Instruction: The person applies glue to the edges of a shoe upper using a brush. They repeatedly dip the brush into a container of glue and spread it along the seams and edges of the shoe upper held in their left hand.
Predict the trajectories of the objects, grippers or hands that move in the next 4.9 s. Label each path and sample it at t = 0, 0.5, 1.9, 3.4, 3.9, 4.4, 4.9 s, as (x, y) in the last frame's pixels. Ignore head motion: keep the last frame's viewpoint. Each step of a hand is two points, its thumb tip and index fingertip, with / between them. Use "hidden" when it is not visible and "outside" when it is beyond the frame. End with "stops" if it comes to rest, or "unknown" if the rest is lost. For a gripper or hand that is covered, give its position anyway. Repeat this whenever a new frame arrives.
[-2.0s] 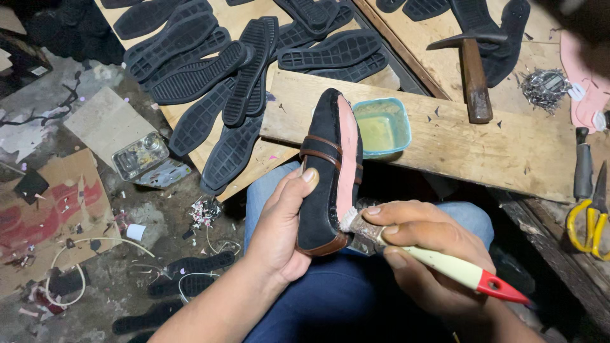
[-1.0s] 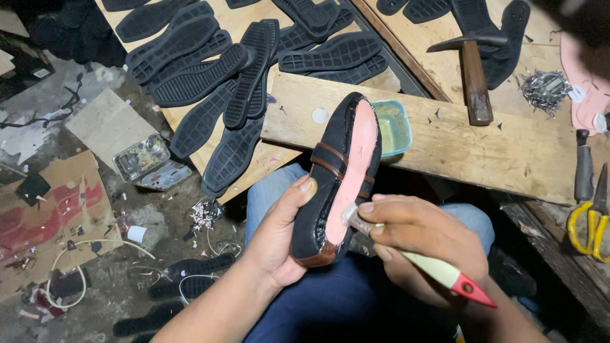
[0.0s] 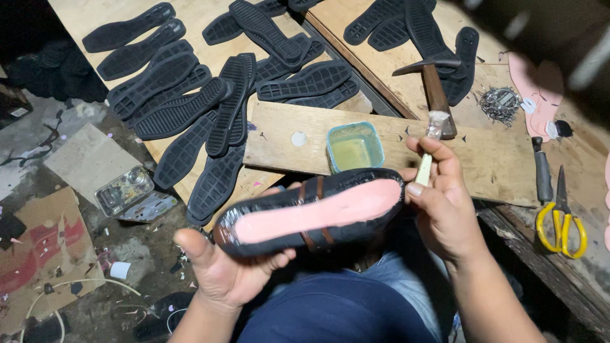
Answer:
black loafer with brown strap and pink underside: (311, 213) (260, 208) (287, 217) (306, 222) (307, 218) (307, 218) (304, 213)
cream glue brush with red tip: (427, 160) (399, 187) (411, 165) (425, 250) (416, 249) (404, 248) (394, 229)
left hand: (185, 238)/(279, 197) (206, 214)/(258, 183) (280, 236)/(287, 185) (324, 259)/(297, 197) (323, 251)/(300, 187) (323, 248)/(298, 186) (304, 230)/(293, 177)
right hand: (411, 188)/(422, 139) (418, 220)/(394, 152) (407, 160)/(403, 156) (399, 254)/(395, 227) (387, 248)/(391, 221) (375, 245)/(381, 221) (365, 226)/(378, 205)

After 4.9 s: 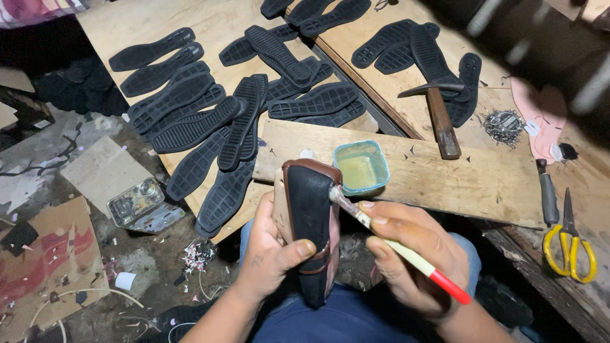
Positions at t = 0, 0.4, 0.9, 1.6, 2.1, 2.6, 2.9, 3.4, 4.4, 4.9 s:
black loafer with brown strap and pink underside: (311, 227) (305, 222) (301, 222) (297, 230) (298, 233) (294, 235) (292, 236) (296, 241) stops
cream glue brush with red tip: (398, 245) (403, 228) (396, 232) (384, 239) (388, 232) (374, 242) (367, 249) (387, 234) (370, 253) (382, 239)
left hand: (310, 243)/(300, 191) (304, 237)/(292, 187) (306, 239)/(288, 190) (298, 233)/(287, 192) (297, 233)/(290, 196) (295, 230)/(288, 195) (294, 227)/(289, 196) (296, 229)/(291, 201) stops
right hand: (369, 241)/(382, 220) (375, 225)/(387, 204) (368, 229)/(383, 207) (356, 232)/(372, 212) (363, 228)/(377, 209) (348, 238)/(360, 219) (342, 248)/(351, 229) (364, 232)/(373, 214) (352, 258)/(349, 241) (364, 246)/(361, 229)

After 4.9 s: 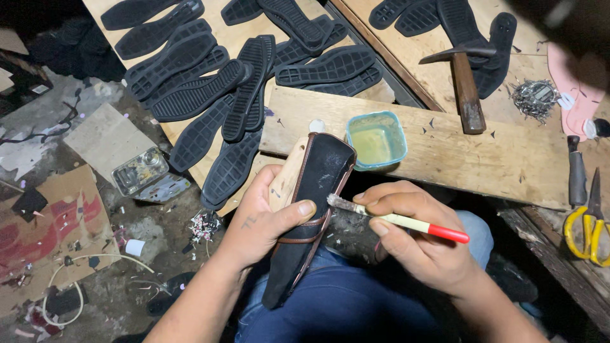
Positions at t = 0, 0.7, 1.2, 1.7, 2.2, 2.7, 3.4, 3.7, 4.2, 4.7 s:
black loafer with brown strap and pink underside: (306, 215) (307, 214) (305, 217) (320, 209) (321, 201) (321, 205) (319, 201) (320, 202) (318, 201) (316, 194)
cream glue brush with red tip: (397, 219) (403, 217) (409, 176) (398, 213) (389, 232) (401, 222) (396, 230) (409, 222) (395, 231) (379, 256)
left hand: (309, 205)/(300, 175) (307, 202)/(298, 176) (288, 182)/(308, 169) (297, 190)/(313, 161) (307, 201)/(298, 153) (309, 205)/(300, 155) (312, 206)/(294, 154) (311, 205)/(294, 155) (311, 202)/(294, 155) (307, 190)/(290, 150)
right hand: (378, 226)/(376, 209) (380, 228)/(373, 215) (387, 184)/(387, 169) (376, 216)/(375, 199) (367, 227)/(372, 211) (378, 218)/(383, 202) (373, 232)/(372, 217) (383, 221)/(385, 206) (372, 228)/(375, 213) (356, 252)/(356, 241)

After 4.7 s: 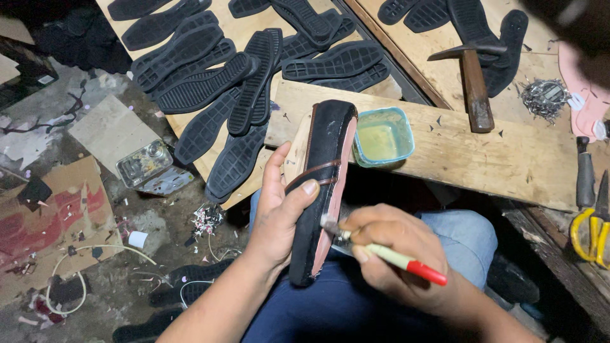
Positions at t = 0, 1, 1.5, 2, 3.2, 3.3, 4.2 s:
black loafer with brown strap and pink underside: (320, 189) (322, 189) (323, 177) (325, 177) (300, 233) (302, 236) (351, 162)
cream glue brush with red tip: (383, 252) (370, 283) (408, 260) (411, 223) (453, 152) (453, 152) (461, 153)
left hand: (312, 185)/(295, 144) (310, 175)/(297, 148) (304, 148)/(333, 138) (304, 149)/(336, 139) (266, 202)/(331, 206) (267, 206)/(328, 201) (299, 151)/(348, 158)
right hand: (360, 248)/(361, 237) (349, 278)/(351, 264) (376, 263)/(377, 244) (385, 227)/(391, 205) (444, 147)/(461, 136) (442, 152)/(466, 133) (365, 230)/(419, 196)

